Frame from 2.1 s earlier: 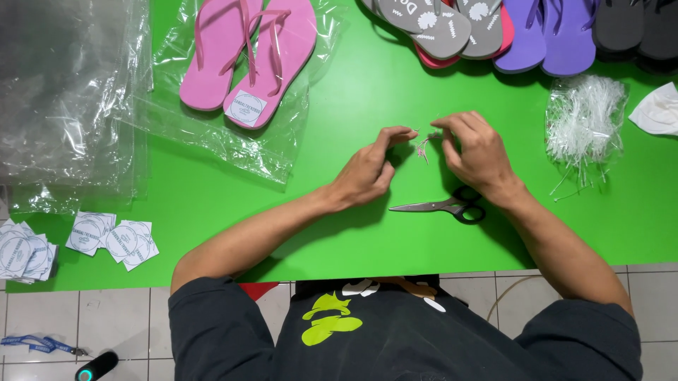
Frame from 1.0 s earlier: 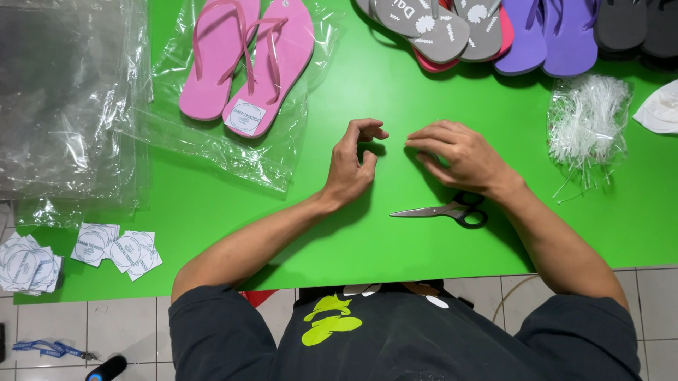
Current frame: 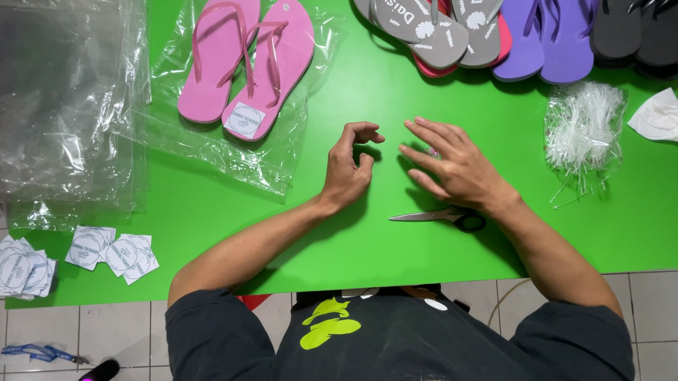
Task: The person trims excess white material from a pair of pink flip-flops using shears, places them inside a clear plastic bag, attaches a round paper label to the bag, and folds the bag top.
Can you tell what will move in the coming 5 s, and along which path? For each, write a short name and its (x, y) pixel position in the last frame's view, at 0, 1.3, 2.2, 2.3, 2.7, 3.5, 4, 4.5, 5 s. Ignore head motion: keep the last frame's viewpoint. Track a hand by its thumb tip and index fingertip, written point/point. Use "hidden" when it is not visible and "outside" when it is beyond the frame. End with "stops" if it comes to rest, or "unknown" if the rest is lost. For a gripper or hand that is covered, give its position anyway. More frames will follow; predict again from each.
pink flip-flop without label: (214, 60) (214, 60) (214, 60) (214, 60) (214, 60) (214, 60) (214, 60) (218, 37) (182, 17)
pink flip-flop with label: (270, 71) (270, 71) (270, 71) (270, 71) (270, 71) (270, 71) (270, 71) (278, 42) (246, 14)
clear plastic bag: (228, 103) (228, 103) (228, 103) (228, 103) (228, 103) (228, 103) (228, 103) (240, 69) (220, 41)
left hand: (362, 157)/(376, 128) (362, 157)/(377, 129) (351, 137)/(363, 123) (351, 138)/(363, 123) (354, 138)/(366, 124) (358, 137)/(369, 125) (339, 148)/(348, 120) (291, 90)/(256, 30) (266, 47)/outside
right hand: (411, 170)/(401, 154) (442, 139)/(423, 144) (395, 178)/(386, 155) (411, 166)/(409, 146) (437, 155)/(425, 142) (434, 160)/(432, 157) (445, 146)/(442, 143) (439, 155)/(433, 139) (440, 152)/(434, 133)

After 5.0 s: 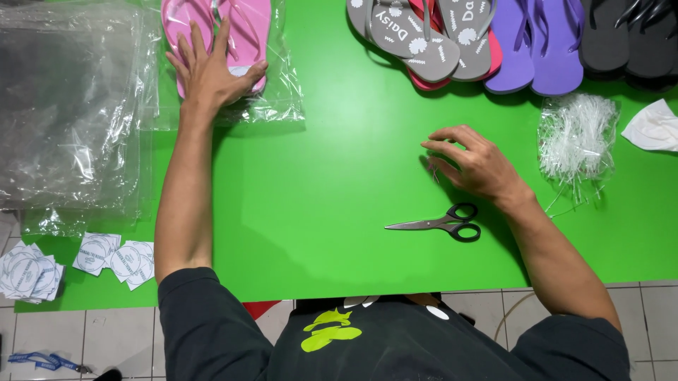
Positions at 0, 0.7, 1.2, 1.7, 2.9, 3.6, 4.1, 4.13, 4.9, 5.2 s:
pink flip-flop without label: (188, 37) (196, 50) stops
gray Daisy flip-flop: (408, 35) (408, 35) (408, 35) (398, 26) (392, 65) (298, 201) (290, 186) stops
gray Daisy flip-flop: (466, 26) (466, 26) (466, 26) (466, 26) (446, 26) (341, 195) (350, 196) (350, 196) (328, 198) (329, 198)
left hand: (265, 63)/(223, 15) (390, 114)/(379, 70) (399, 92)/(382, 45) (405, 69)/(372, 19) (388, 126)/(364, 100) (278, 228)/(272, 204) (334, 224)/(344, 196) (343, 231)/(357, 201) (361, 220)/(355, 192) (361, 217)/(359, 191)
right hand: (433, 161)/(426, 144) (443, 142)/(439, 138) (443, 142)/(442, 130) (470, 79)/(474, 66) (453, 57)/(454, 45) (331, 217)/(322, 192) (420, 214)/(422, 186) (419, 212)/(420, 182) (422, 126)/(446, 83) (474, 129)/(500, 91)

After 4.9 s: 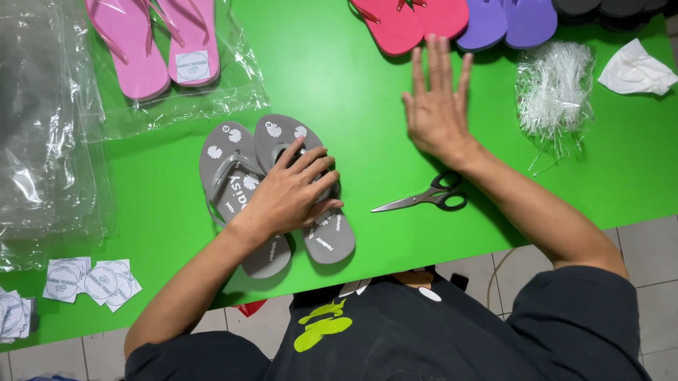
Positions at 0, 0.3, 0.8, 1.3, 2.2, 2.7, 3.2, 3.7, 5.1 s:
gray Daisy flip-flop: (305, 187) (307, 187) (306, 186) (309, 184) (294, 180) (290, 182) (288, 181) (288, 183) (268, 183)
black-handled scissors: (426, 197) (426, 197) (426, 197) (426, 197) (426, 197) (426, 197) (419, 212) (369, 218) (356, 227)
left hand: (343, 206)/(334, 176) (343, 203)/(337, 175) (342, 194)/(339, 175) (323, 172)/(345, 151) (271, 139)/(296, 145) (273, 147)/(284, 146) (274, 145)/(280, 143) (273, 147)/(280, 143) (238, 152)/(253, 144)
right hand: (395, 96)/(415, 47) (450, 93)/(473, 49) (421, 149)/(437, 110) (452, 101)/(455, 100) (349, 234)/(330, 189) (332, 196)/(325, 156) (415, 220)/(420, 210) (375, 238)/(366, 186) (280, 147)/(294, 101)

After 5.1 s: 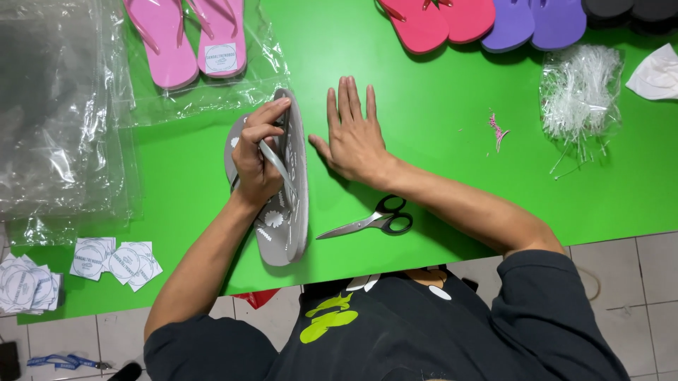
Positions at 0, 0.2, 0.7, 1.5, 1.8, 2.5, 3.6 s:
gray Daisy flip-flop: (293, 175) (295, 176) (305, 172) (342, 161) (382, 145) (365, 89) (392, 88)
left hand: (268, 143)/(281, 136) (269, 142)/(280, 134) (283, 140)/(293, 133) (333, 133)/(347, 129) (378, 116)/(389, 106) (387, 115)/(343, 64) (439, 59)/(493, 64)
right hand: (302, 141)/(317, 96) (289, 146)/(281, 109) (427, 141)/(449, 107) (475, 143)/(474, 124) (432, 144)/(430, 120) (392, 117)/(391, 97) (496, 106)/(511, 52)

